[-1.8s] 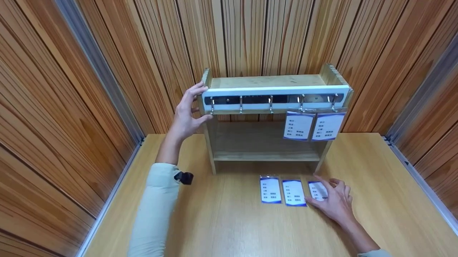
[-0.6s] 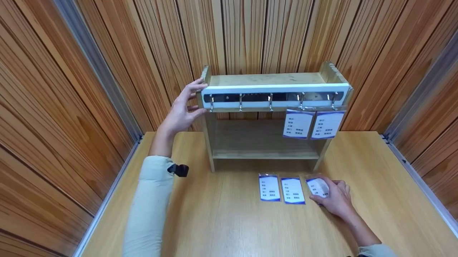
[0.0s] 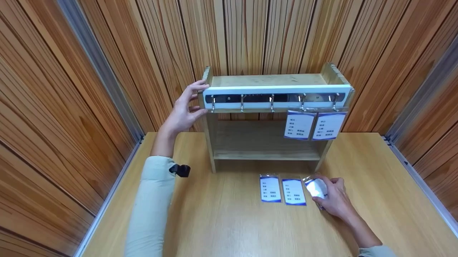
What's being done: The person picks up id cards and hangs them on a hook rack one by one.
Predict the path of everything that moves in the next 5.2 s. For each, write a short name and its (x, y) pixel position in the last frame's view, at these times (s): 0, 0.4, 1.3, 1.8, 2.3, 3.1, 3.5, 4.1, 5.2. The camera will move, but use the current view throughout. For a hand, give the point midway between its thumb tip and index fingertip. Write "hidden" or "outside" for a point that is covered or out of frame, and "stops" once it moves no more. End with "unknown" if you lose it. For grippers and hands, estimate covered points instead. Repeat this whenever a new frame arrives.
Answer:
blue and white ID card: (318, 189) (315, 187) (314, 186) (310, 186) (304, 185) (293, 183) (285, 180) (276, 176) (267, 163)
right hand: (318, 188) (317, 187) (314, 185) (310, 184) (305, 183) (292, 182) (285, 179) (276, 174) (265, 161)

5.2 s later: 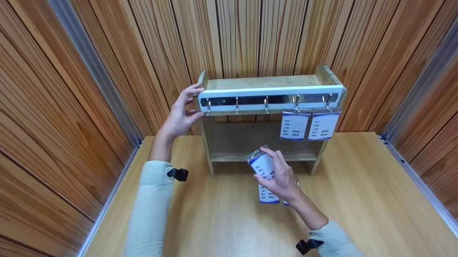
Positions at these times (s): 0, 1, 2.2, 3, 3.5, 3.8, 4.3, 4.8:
blue and white ID card: (263, 165) (265, 145) (268, 131) stops
right hand: (262, 163) (263, 142) (268, 126) (268, 123) (267, 123) (268, 123) (269, 124) (270, 127)

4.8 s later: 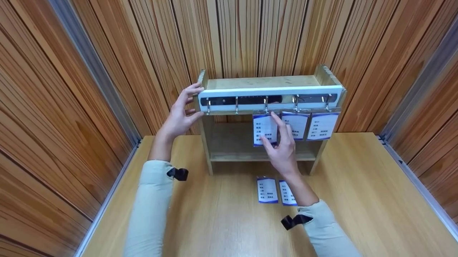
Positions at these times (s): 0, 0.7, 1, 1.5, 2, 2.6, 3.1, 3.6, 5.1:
right hand: (269, 126) (271, 134) (273, 137) (274, 143) (276, 150) (281, 158) (286, 163) (290, 167) (282, 187)

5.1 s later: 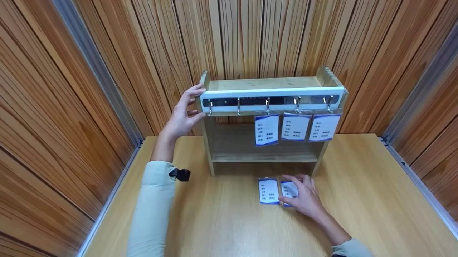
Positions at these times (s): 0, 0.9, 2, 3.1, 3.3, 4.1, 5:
right hand: (284, 188) (285, 191) (287, 190) (291, 190) (290, 189) (296, 191) (291, 190)

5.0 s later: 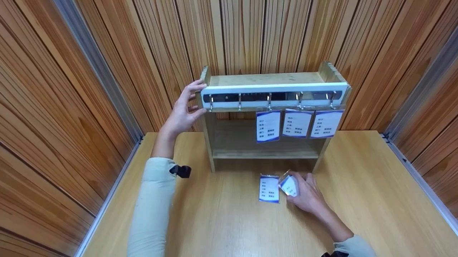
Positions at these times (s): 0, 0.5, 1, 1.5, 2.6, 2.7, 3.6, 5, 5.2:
blue and white ID card: (291, 186) (284, 185) (276, 183) (266, 180) (247, 162) (246, 161) (239, 142) (242, 128) (242, 127)
right hand: (291, 186) (284, 185) (276, 182) (267, 178) (248, 161) (246, 160) (238, 141) (241, 124) (241, 123)

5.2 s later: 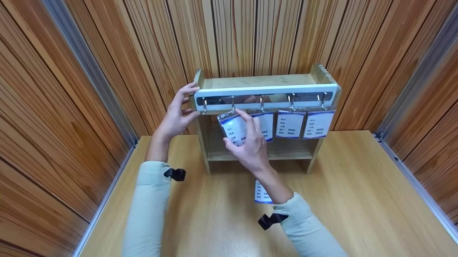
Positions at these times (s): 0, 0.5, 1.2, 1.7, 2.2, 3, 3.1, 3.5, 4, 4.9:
right hand: (234, 125) (235, 124) (234, 124) (233, 125) (234, 123) (237, 129) (237, 129) (237, 131) (239, 136) (244, 152)

